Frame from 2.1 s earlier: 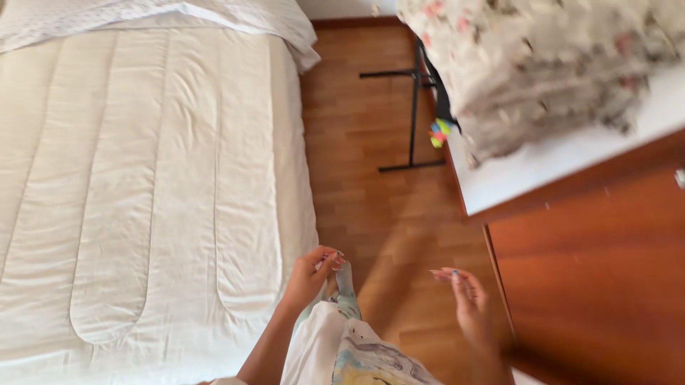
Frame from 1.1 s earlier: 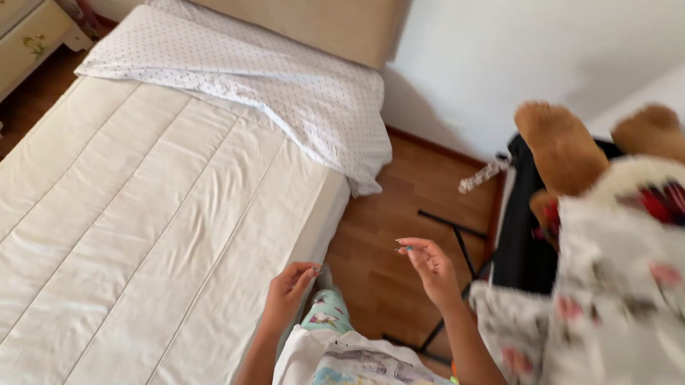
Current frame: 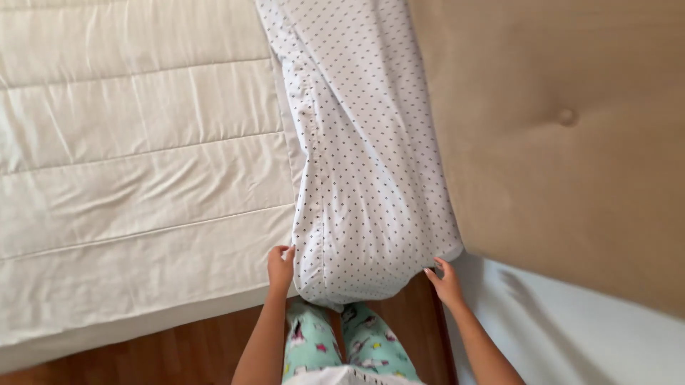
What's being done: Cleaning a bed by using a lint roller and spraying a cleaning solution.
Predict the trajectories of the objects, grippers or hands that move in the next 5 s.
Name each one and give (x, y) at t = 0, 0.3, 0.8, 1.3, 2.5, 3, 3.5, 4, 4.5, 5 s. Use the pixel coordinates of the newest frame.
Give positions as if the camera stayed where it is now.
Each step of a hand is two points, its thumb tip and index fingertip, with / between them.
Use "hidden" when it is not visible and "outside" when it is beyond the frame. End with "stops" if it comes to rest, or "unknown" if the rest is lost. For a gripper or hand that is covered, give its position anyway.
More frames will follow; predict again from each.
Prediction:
white polka-dot bed sheet: (359, 118) (361, 141) (347, 140) (351, 138) (325, 114) stops
left hand: (294, 247)/(288, 247) (303, 260)/(299, 268) (304, 289)/(296, 299) (306, 314)/(303, 308) (220, 349)/(221, 332) outside outside outside outside outside
right hand: (426, 267)/(434, 255) (420, 263)/(434, 249) (423, 260)/(428, 262) (428, 272)/(432, 268) (308, 292)/(300, 268) outside outside outside outside outside

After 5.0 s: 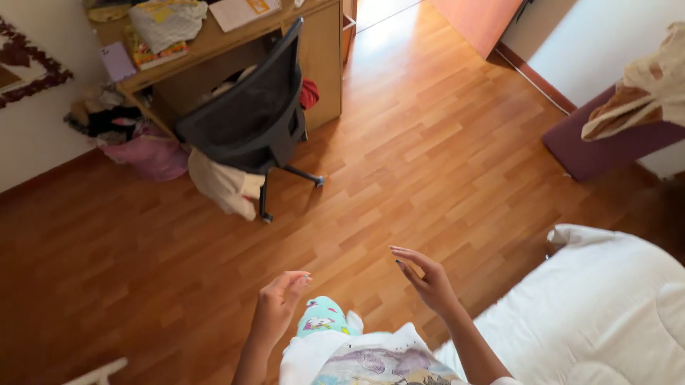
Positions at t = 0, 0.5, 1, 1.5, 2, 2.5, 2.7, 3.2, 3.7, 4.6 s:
small white spray bottle: hidden outside outside outside outside outside outside (517, 34) (624, 28) outside
left hand: (303, 282)/(307, 280) (326, 79)/(327, 82) outside outside outside outside outside (508, 40)/(547, 25) (629, 40)/(667, 24) outside
right hand: (402, 266)/(394, 253) (391, 131)/(391, 134) (432, 25)/(428, 31) outside outside outside (453, 11)/(453, 16) (505, 91)/(504, 96) (623, 100)/(622, 102) outside

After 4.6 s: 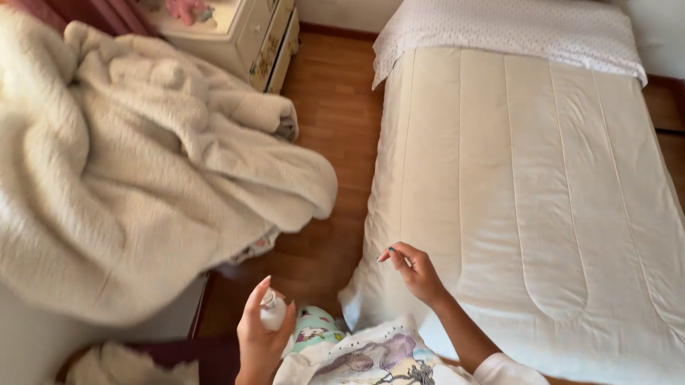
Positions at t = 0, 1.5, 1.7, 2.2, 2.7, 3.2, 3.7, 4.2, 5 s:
small white spray bottle: (273, 313) outside outside outside outside outside outside (419, 20) (602, 19)
left hand: (293, 309)/(269, 281) outside outside outside outside outside outside (419, 24)/(436, 25) (599, 30)/(627, 8)
right hand: (391, 255)/(386, 261) outside/(430, 0) outside outside (509, 23)/(501, 27) (496, 13)/(487, 17) (444, 1)/(437, 7) (419, 39)/(416, 43) (432, 149)/(425, 150)

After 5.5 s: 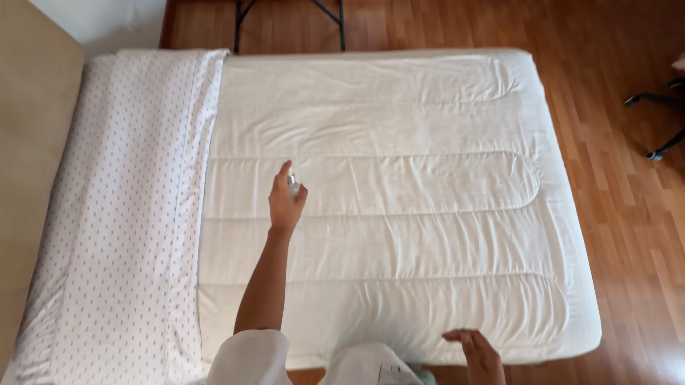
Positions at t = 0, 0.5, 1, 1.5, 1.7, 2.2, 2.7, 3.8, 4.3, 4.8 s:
small white spray bottle: (293, 186) (353, 312) (490, 345) (549, 132) (539, 127) (529, 264) (603, 365) outside outside outside
left hand: (300, 187)/(286, 163) (358, 306)/(346, 285) (487, 342)/(476, 315) (534, 131)/(542, 99) (526, 129)/(532, 99) (522, 262)/(517, 238) (594, 359)/(587, 334) outside outside outside
right hand: (465, 336)/(454, 337) (532, 357)/(516, 359) outside (651, 378)/(632, 379) (662, 362)/(642, 362) outside/(676, 366) outside outside outside outside

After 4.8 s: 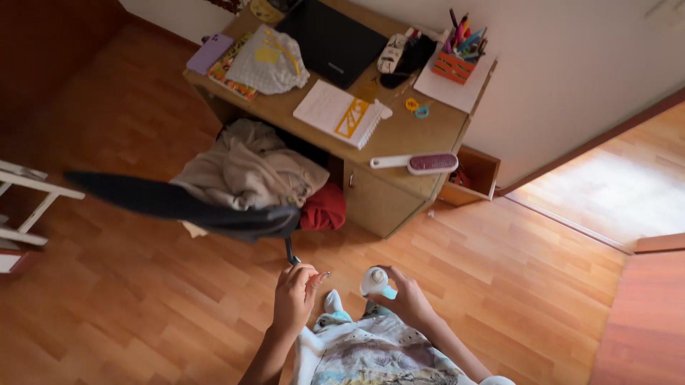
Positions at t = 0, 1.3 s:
small white spray bottle: (375, 283) (389, 116)
left hand: (324, 274)/(316, 277) (334, 255)/(341, 268)
right hand: (370, 297)/(376, 268) (365, 146)/(357, 144)

